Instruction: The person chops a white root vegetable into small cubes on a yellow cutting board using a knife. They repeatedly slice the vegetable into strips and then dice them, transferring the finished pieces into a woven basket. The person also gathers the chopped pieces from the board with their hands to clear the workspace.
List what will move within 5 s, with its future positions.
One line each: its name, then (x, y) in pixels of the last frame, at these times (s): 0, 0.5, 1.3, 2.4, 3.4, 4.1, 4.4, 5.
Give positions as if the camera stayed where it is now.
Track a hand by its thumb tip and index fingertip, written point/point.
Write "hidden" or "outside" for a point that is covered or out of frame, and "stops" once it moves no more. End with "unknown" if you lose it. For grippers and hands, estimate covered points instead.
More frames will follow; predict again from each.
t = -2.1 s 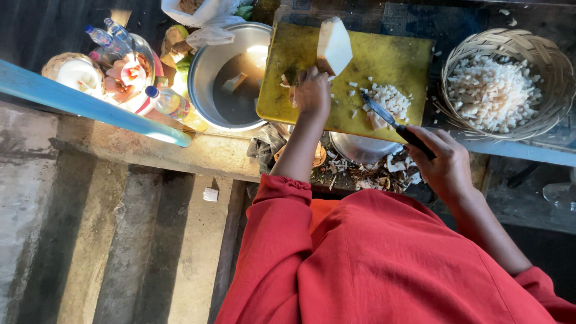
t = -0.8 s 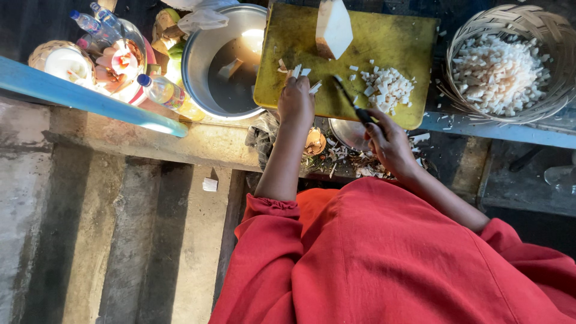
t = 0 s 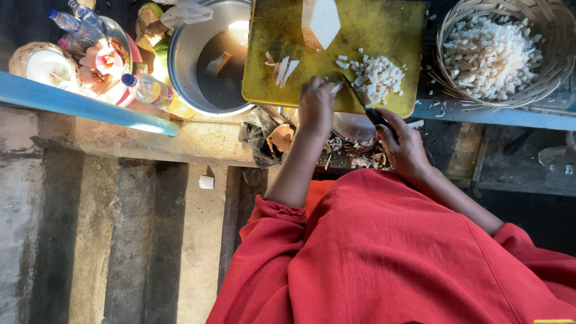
bunch of white vegetable strips: (336, 88) (348, 85) (346, 80) (341, 82) hidden hidden hidden hidden
left hand: (329, 93)/(333, 84) (340, 90)/(345, 88) (336, 91)/(343, 90) (333, 90)/(339, 91) (329, 91)/(333, 94) (328, 93)/(331, 89) (329, 94)/(333, 97) (326, 94)/(333, 95)

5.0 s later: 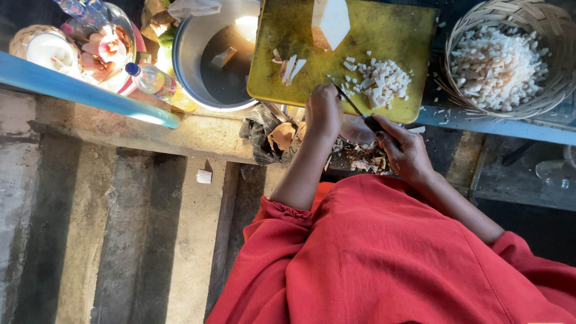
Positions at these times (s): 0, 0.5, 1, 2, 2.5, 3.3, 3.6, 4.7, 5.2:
black-handled knife: (364, 116) (362, 114) (358, 120) (405, 113) (378, 129) (355, 113) (368, 107) (370, 113) (370, 116)
bunch of white vegetable strips: (292, 69) (292, 69) (292, 69) (292, 69) (290, 68) (296, 73) (317, 85) (342, 91) (344, 88)
left hand: (328, 95)/(335, 96) (328, 94)/(333, 98) (328, 98)/(333, 100) (343, 88)/(371, 70) (286, 69)/(267, 47) (297, 83)/(291, 64) (318, 96)/(315, 81) (336, 103)/(335, 82) (335, 84)/(335, 92)
right hand: (379, 136)/(376, 115) (380, 134)/(376, 114) (374, 135)/(369, 116) (419, 138)/(419, 117) (400, 144)/(397, 126) (372, 133)/(368, 115) (378, 130)/(377, 112) (379, 136)/(381, 113) (383, 143)/(378, 115)

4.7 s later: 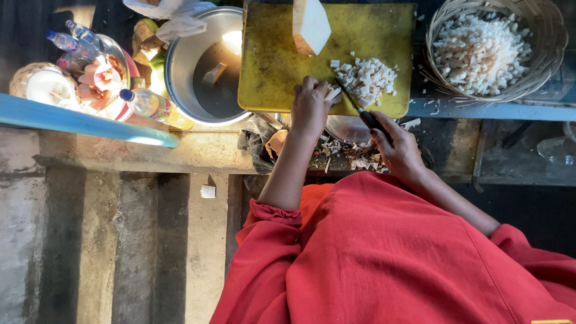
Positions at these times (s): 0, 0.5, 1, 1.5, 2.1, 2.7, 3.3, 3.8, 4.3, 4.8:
black-handled knife: (362, 112) (362, 114) (356, 113) (355, 117) (349, 108) (354, 119) (347, 109) (353, 106) (355, 111) (348, 103)
left hand: (328, 104)/(326, 84) (325, 85)/(326, 94) (329, 87)/(327, 98) (324, 86)/(324, 98) (326, 90)/(325, 98) (320, 91)/(322, 104) (322, 93)/(325, 96) (325, 95)/(327, 86) (320, 85)/(322, 87) (320, 88)/(324, 93)
right hand: (373, 133)/(373, 110) (378, 139)/(370, 113) (372, 137)/(365, 112) (375, 141)/(367, 116) (364, 128)/(358, 104) (370, 140)/(363, 116) (356, 126)/(351, 104) (367, 120)/(361, 101) (367, 128)/(362, 104) (360, 119)/(357, 101)

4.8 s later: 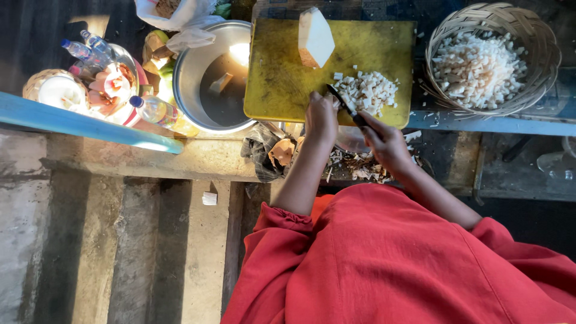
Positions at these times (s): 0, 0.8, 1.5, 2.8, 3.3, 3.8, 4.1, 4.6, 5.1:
black-handled knife: (353, 113) (356, 116) (361, 124) (351, 121) (356, 125) (342, 119) (352, 113) (348, 122) (377, 106)
left hand: (325, 98)/(329, 103) (332, 100)/(336, 111) (328, 100)/(331, 111) (325, 100)/(329, 108) (321, 109)/(327, 107) (321, 111)/(325, 113) (324, 107)/(324, 105) (323, 105)/(328, 106) (341, 109)/(358, 85)
right hand: (364, 129)/(361, 112) (367, 138)/(364, 118) (374, 141)/(370, 120) (361, 136)/(357, 115) (370, 141)/(364, 119) (354, 134)/(348, 113) (364, 132)/(359, 113) (359, 139)/(355, 120) (387, 126)/(387, 105)

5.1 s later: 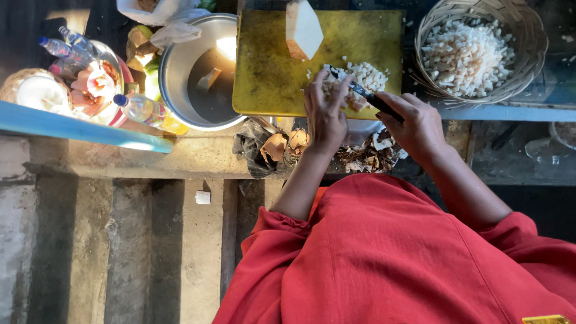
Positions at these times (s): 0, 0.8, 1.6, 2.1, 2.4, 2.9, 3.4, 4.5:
black-handled knife: (369, 96) (401, 94) (362, 31) stops
pile of diced white vegetable: (358, 85) (364, 88) (366, 83) (362, 71) (360, 66) (403, 44) (512, 35) hidden
small handful of diced vegetable bits: hidden hidden hidden hidden hidden (355, 70) (355, 70) (340, 86)
left hand: (333, 101)/(349, 76) (325, 95)/(356, 66) (364, 102)/(335, 69) (357, 70)/(350, 46) (351, 61)/(351, 44) (389, 21)/(398, 7) outside (335, 134)/(345, 128)
right hand: (379, 116)/(378, 95) (424, 111)/(423, 90) (383, 95)/(391, 56) (365, 83)/(372, 51) (357, 66)/(357, 45) (414, 24)/(413, 13) (551, 14)/(548, 3) (336, 56)/(320, 50)

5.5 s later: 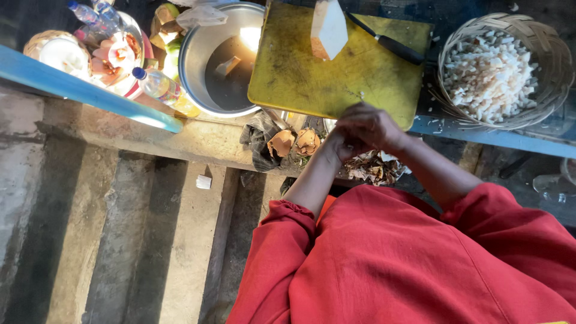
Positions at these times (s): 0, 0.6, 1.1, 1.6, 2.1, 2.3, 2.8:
left hand: (362, 119)/(374, 125) (364, 124)/(375, 125) (482, 80)/(496, 76) outside/(563, 8) outside outside/(541, 12) (347, 86)/(327, 68)
right hand: (348, 128)/(337, 123) (356, 140)/(345, 129) (490, 87)/(497, 67) (575, 41)/outside (554, 79)/(572, 23) (541, 49)/(552, 17) (357, 67)/(386, 8)

